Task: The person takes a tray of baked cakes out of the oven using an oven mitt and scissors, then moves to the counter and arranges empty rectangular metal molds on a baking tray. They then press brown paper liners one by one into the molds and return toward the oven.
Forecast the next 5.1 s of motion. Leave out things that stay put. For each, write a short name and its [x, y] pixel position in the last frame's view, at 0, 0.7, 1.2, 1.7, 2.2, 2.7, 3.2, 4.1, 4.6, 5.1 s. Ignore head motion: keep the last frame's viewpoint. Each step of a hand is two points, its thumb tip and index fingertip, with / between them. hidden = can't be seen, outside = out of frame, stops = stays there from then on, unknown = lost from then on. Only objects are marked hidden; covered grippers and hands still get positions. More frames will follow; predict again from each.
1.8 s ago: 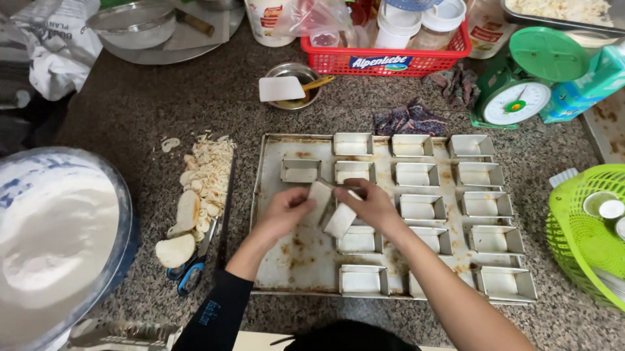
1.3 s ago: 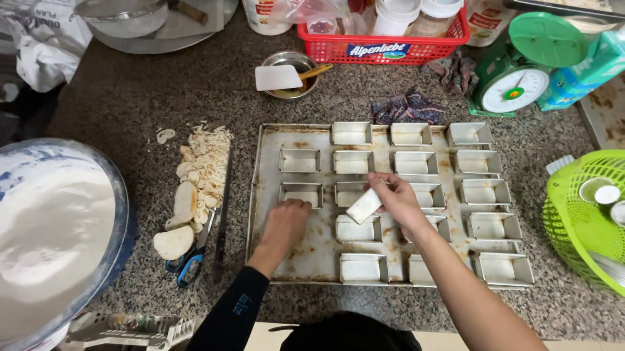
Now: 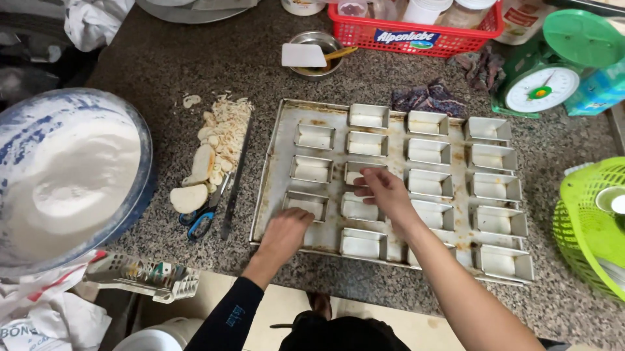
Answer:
green plastic colander: [598, 226] [598, 226] [598, 226] outside outside outside outside stops
left hand: [300, 226]/[309, 221] [374, 208]/[377, 193] [601, 253]/[539, 225] outside outside outside outside unknown
right hand: [368, 171]/[360, 172] [466, 186]/[453, 184] outside outside outside outside outside unknown

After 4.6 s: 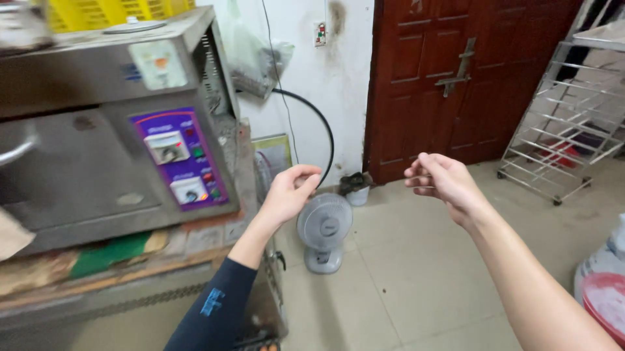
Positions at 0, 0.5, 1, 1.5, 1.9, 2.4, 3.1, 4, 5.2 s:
stack of brown paper liners: hidden hidden hidden hidden [267, 67] [261, 46] [269, 92] [385, 333] hidden
left hand: [316, 178]/[319, 173] [318, 85]/[317, 84] [294, 48]/[292, 48] [281, 29]/[280, 26] [276, 42]/[275, 40] [274, 27]/[271, 26] [285, 60]/[281, 65] [415, 239]/[406, 251] unknown
right hand: [423, 154]/[415, 169] [379, 69]/[375, 75] [330, 46]/[327, 50] [285, 39]/[284, 30] [288, 51]/[283, 44] [289, 50]/[285, 44] [286, 54]/[277, 61] [392, 246]/[409, 274] unknown

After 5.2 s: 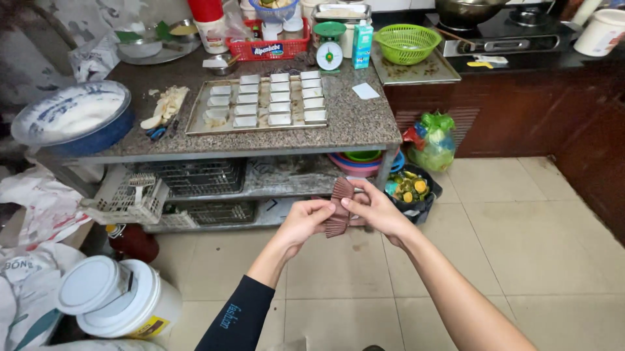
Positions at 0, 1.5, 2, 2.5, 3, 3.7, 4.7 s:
stack of brown paper liners: [340, 207] [358, 119] [371, 128] stops
brown paper liner: hidden [293, 79] [290, 84] [217, 72] [220, 80] [219, 79] [222, 87]
left hand: [331, 205]/[340, 208] [291, 77]/[295, 80] [287, 83]/[290, 86] [215, 73]/[219, 74] [216, 89]/[219, 88] [208, 84]/[210, 85] [211, 88]/[212, 91]
right hand: [345, 201]/[345, 186] [339, 102]/[357, 97] [331, 79]/[341, 75] [249, 66]/[250, 67] [230, 65]/[230, 66] [234, 82]/[230, 85] [235, 89]/[231, 92]

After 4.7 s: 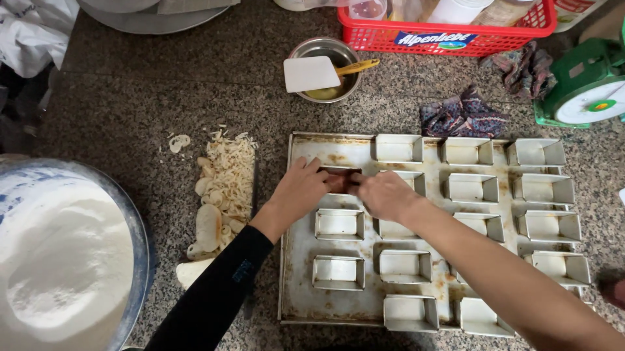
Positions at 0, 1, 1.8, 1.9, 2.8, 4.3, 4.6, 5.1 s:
left hand: [317, 189]/[317, 191] [319, 190]/[326, 188] [319, 190]/[328, 182] [320, 184]/[321, 182] [320, 183]/[317, 187] [312, 186]/[321, 185] [313, 186]/[337, 176] [311, 190]/[324, 183]
right hand: [371, 199]/[356, 193] [365, 203]/[344, 189] [367, 202]/[347, 186] [364, 203]/[348, 189] [361, 208]/[345, 188] [360, 213]/[344, 189] [352, 197]/[344, 165] [358, 176]/[349, 165]

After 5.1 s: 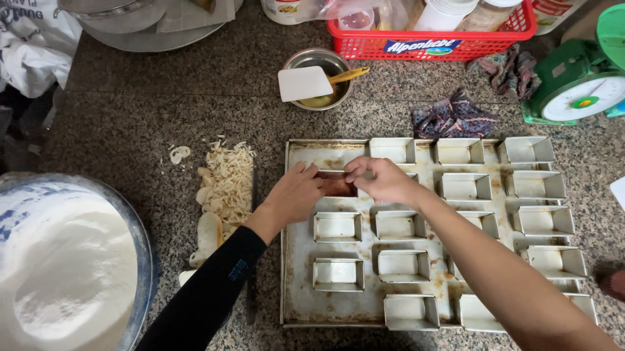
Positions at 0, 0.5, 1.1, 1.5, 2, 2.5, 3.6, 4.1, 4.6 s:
stack of brown paper liners: [614, 283] [614, 283] [614, 283] [614, 283] [614, 283] outside outside stops
brown paper liner: hidden hidden hidden hidden hidden hidden [429, 229] [347, 222] [348, 225]
left hand: [310, 198]/[322, 191] [302, 184]/[304, 169] [299, 181]/[300, 163] [409, 216]/[400, 214] outside outside [432, 233]/[431, 226] [349, 248]/[353, 237] [328, 250]/[338, 229]
right hand: [355, 183]/[346, 173] [367, 182]/[364, 178] [382, 179]/[379, 175] [457, 180]/[451, 195] outside outside [546, 226]/[530, 216] [421, 221]/[413, 213] [391, 243]/[375, 230]

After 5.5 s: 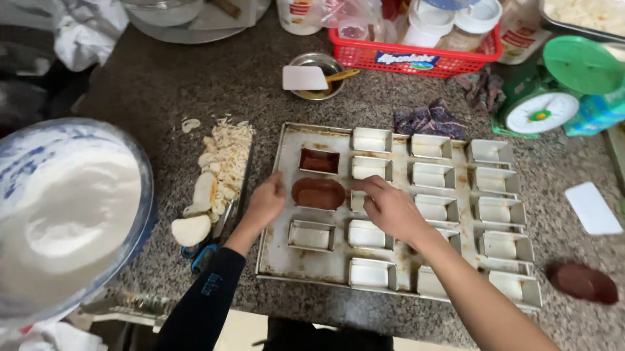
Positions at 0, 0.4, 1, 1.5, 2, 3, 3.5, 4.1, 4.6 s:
brown paper liner: [318, 193] [318, 193] [320, 176] stops
left hand: [283, 186]/[283, 175] [277, 181]/[277, 174] [288, 168]/[309, 162] [294, 184]/[292, 184] [300, 179]/[299, 181] [300, 180]/[293, 184] [293, 180]/[291, 184] [290, 182]/[301, 180] [302, 183]/[309, 168]
right hand: [369, 199]/[355, 187] [354, 192]/[345, 179] [354, 195]/[340, 183] [357, 203]/[338, 195] [343, 209]/[329, 193] [333, 212]/[333, 195] [333, 204]/[328, 184] [327, 206]/[329, 196] [325, 206]/[328, 171]

